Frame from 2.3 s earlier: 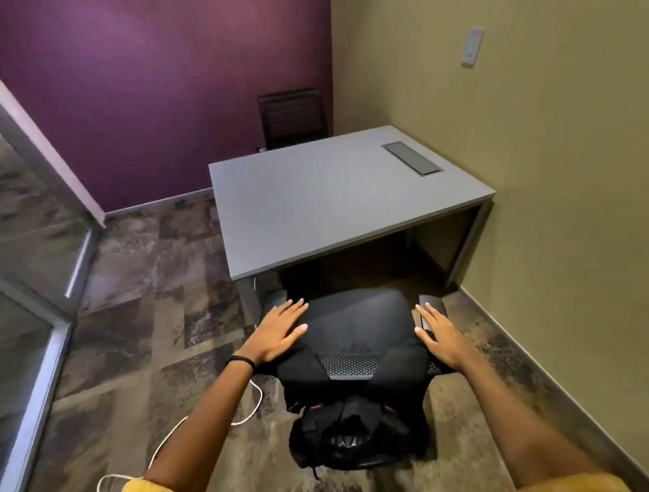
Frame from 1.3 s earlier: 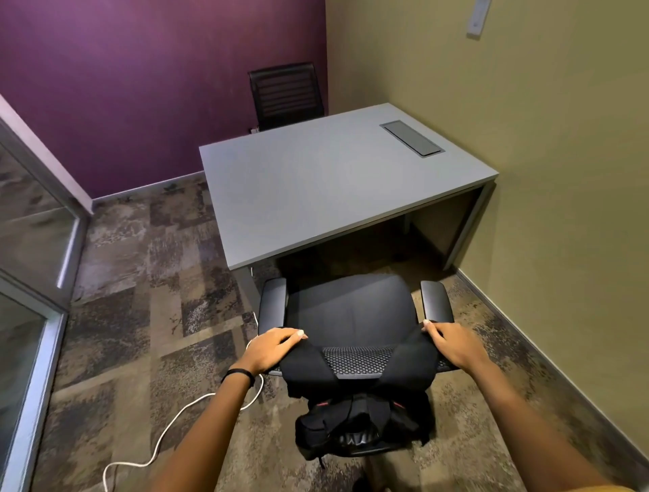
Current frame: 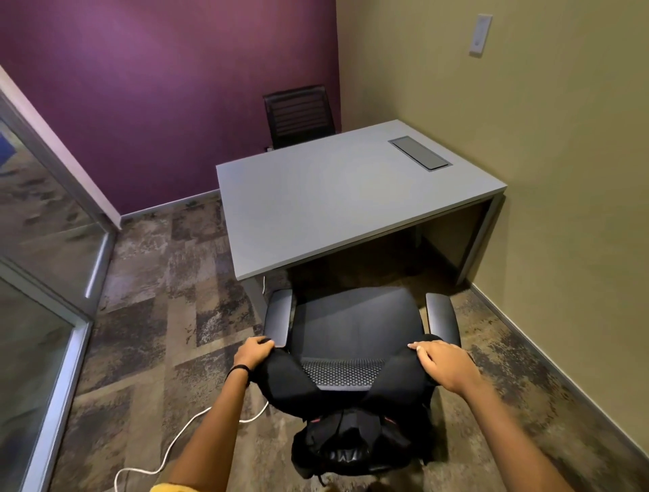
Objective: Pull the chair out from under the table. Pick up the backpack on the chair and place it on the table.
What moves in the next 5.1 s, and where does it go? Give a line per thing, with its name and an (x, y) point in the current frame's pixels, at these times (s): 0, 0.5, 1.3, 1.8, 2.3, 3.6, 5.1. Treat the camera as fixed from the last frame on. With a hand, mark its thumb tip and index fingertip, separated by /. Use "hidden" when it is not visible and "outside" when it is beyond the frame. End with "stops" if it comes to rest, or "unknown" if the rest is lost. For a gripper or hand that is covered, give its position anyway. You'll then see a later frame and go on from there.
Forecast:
black mesh-back office chair with armrests: (353, 352) (360, 358) (368, 363) (369, 364) (366, 365) (358, 362) (335, 343)
black backpack: (359, 438) (366, 447) (378, 453) (381, 453) (377, 453) (396, 458) (426, 446)
left hand: (271, 346)/(272, 345) (264, 352)/(267, 352) (260, 361)/(269, 366) (257, 366)/(264, 371) (255, 367)/(257, 365) (307, 406)/(302, 396) (405, 411)/(406, 407)
right hand: (421, 346)/(409, 345) (390, 353)/(391, 362) (403, 349)/(407, 364) (403, 349)/(401, 359) (404, 348)/(404, 360) (409, 349)/(407, 358) (495, 408)/(485, 380)

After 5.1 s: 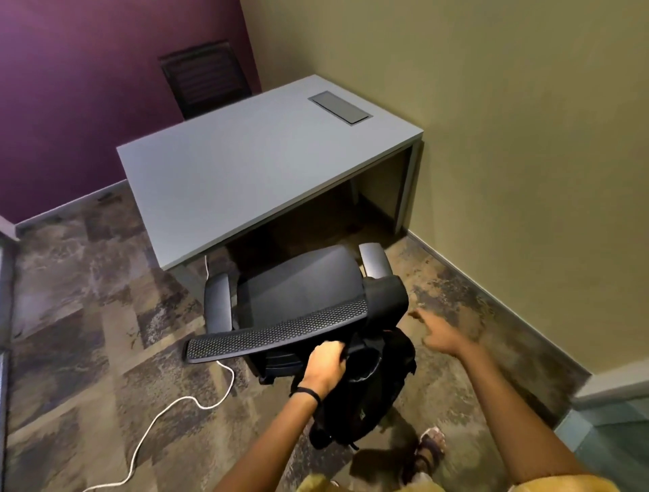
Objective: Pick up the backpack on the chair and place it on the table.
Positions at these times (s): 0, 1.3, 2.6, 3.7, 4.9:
black backpack: (365, 383) (511, 285) (463, 66) (388, 60) (382, 85)
left hand: (342, 358)/(343, 354) (485, 256)/(484, 258) (410, 28)/(419, 16) (349, 35)/(351, 28) (388, 83)/(357, 78)
right hand: (420, 335)/(411, 313) (547, 264)/(538, 256) outside (404, 7)/(406, 14) (402, 39)/(398, 29)

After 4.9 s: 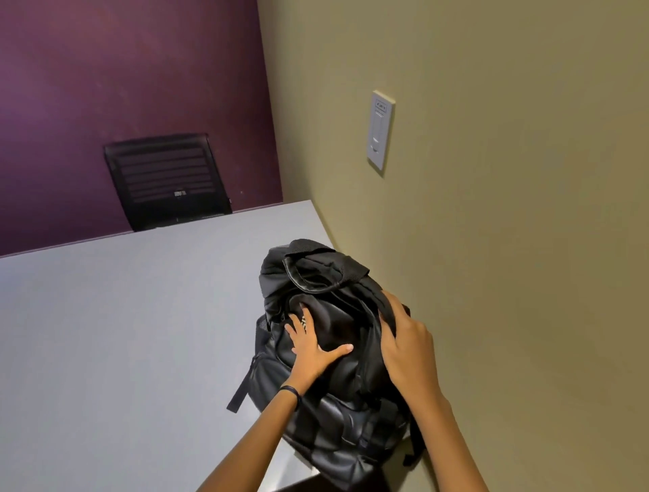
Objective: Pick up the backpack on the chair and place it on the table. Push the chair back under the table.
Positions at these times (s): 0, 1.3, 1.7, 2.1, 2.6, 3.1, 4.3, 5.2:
black backpack: (333, 360) (351, 347) (350, 343) (349, 337) stops
left hand: (354, 346)/(304, 305) (360, 367)/(341, 318) (344, 408)/(333, 357) (321, 453)/(331, 423) outside outside unknown
right hand: (382, 315)/(379, 286) (405, 327)/(417, 303) (392, 363)/(413, 338) (377, 433)/(378, 403) outside outside unknown

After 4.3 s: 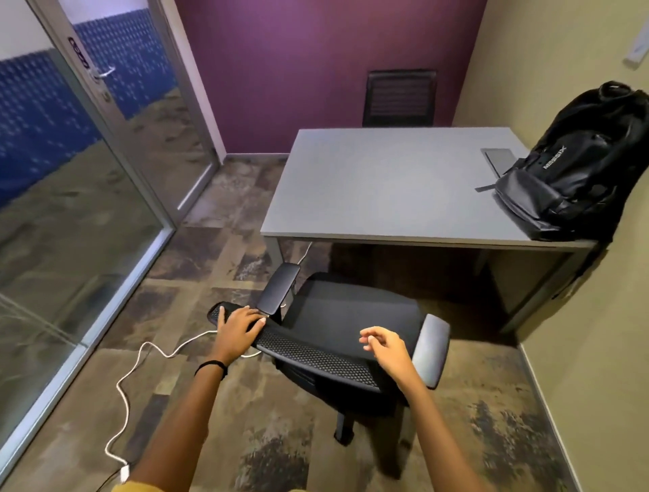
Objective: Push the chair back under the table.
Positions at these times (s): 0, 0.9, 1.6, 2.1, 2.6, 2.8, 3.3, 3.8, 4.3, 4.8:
black mesh-back office chair with armrests: (340, 345) (337, 346) (335, 355) (336, 349) (344, 344) (348, 341) (360, 332) (379, 325) (395, 324) (397, 324)
left hand: (261, 319)/(263, 319) (249, 308)/(251, 314) (246, 294)/(251, 299) (252, 284)/(256, 289) (262, 282)/(265, 290) (267, 280)/(270, 290) (285, 269)/(289, 279) (317, 273)/(322, 283) (340, 284)/(349, 294) (352, 291)/(361, 301)
right hand: (369, 339)/(358, 337) (351, 345)/(356, 376) (329, 365)/(336, 384) (335, 367)/(335, 373) (353, 357)/(353, 366) (362, 353)/(362, 361) (381, 335)/(382, 345) (439, 323)/(439, 336) (480, 310)/(481, 318) (496, 297)/(498, 311)

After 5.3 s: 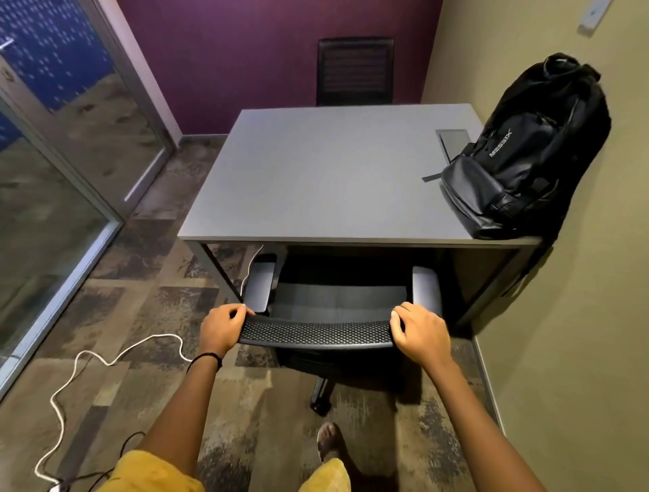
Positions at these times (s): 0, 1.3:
black mesh-back office chair with armrests: (331, 329) (320, 245)
left hand: (242, 309)/(255, 319) (257, 216)/(266, 226)
right hand: (395, 312)/(399, 326) (375, 222)/(375, 231)

